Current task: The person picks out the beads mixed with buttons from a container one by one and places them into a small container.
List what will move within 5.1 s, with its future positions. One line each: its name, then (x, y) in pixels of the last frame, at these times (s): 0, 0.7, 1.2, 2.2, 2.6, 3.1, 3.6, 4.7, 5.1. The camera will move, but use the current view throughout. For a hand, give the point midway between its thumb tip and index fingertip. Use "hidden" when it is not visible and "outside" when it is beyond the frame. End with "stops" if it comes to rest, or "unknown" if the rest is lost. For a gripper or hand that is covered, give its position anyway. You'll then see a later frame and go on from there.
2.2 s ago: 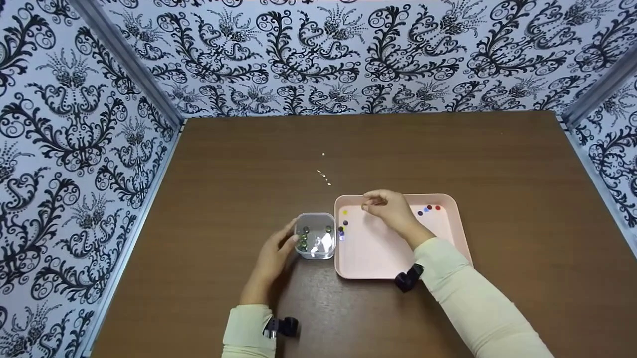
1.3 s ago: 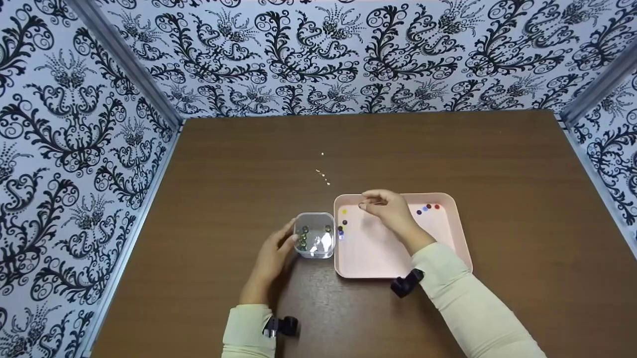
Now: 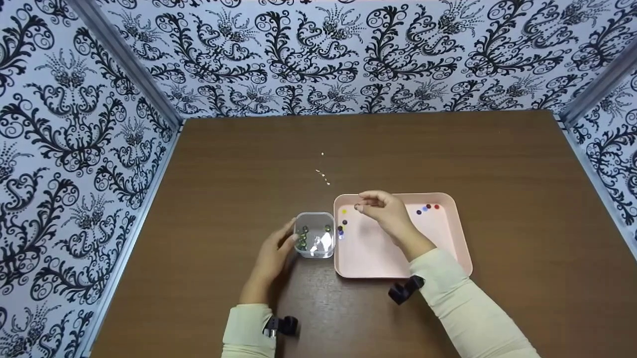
dark amber bead: (356, 207) (351, 208) (348, 209) (341, 211) (339, 213) (336, 215) (331, 217) (322, 223) (319, 225)
right hand: (360, 205) (356, 207) (353, 208) (345, 211) (342, 213) (339, 216) (333, 218) (323, 223) (319, 225)

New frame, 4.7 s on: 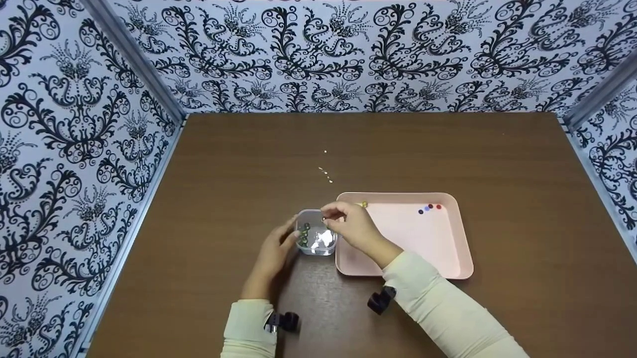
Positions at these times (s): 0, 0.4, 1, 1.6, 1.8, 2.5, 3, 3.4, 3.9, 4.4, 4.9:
dark amber bead: (324, 220) (322, 222) (319, 224) (318, 227) (318, 228) (330, 237) stops
right hand: (325, 220) (322, 223) (318, 227) (317, 229) (318, 230) (316, 228) (317, 226) (318, 223) (326, 219) (333, 213) (343, 207)

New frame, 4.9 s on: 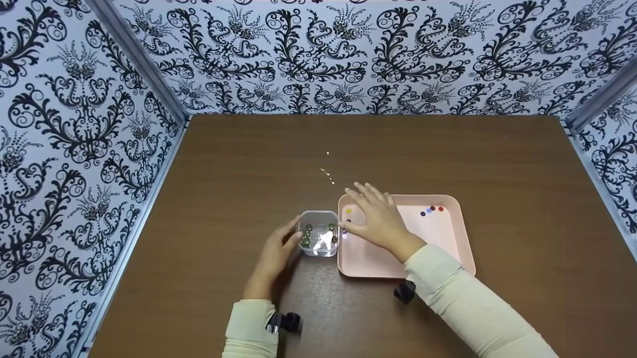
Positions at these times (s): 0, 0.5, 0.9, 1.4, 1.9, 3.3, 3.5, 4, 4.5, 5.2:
right hand: (345, 209) (352, 207) (354, 206) (360, 203) (364, 203) (369, 206) stops

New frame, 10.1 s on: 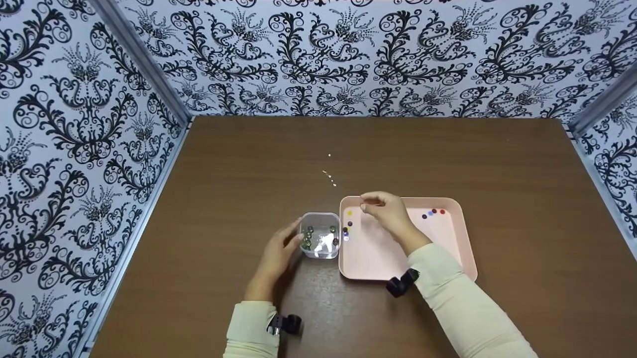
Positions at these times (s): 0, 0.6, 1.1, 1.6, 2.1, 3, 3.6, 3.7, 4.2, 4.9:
yellow glass bead: (362, 206) (357, 206) (350, 207) (344, 209) (339, 211) (333, 214) (328, 219) (326, 220) (323, 223) (322, 227)
right hand: (363, 206) (358, 205) (351, 208) (345, 210) (339, 212) (332, 216) (326, 220) (325, 221) (322, 224) (320, 228)

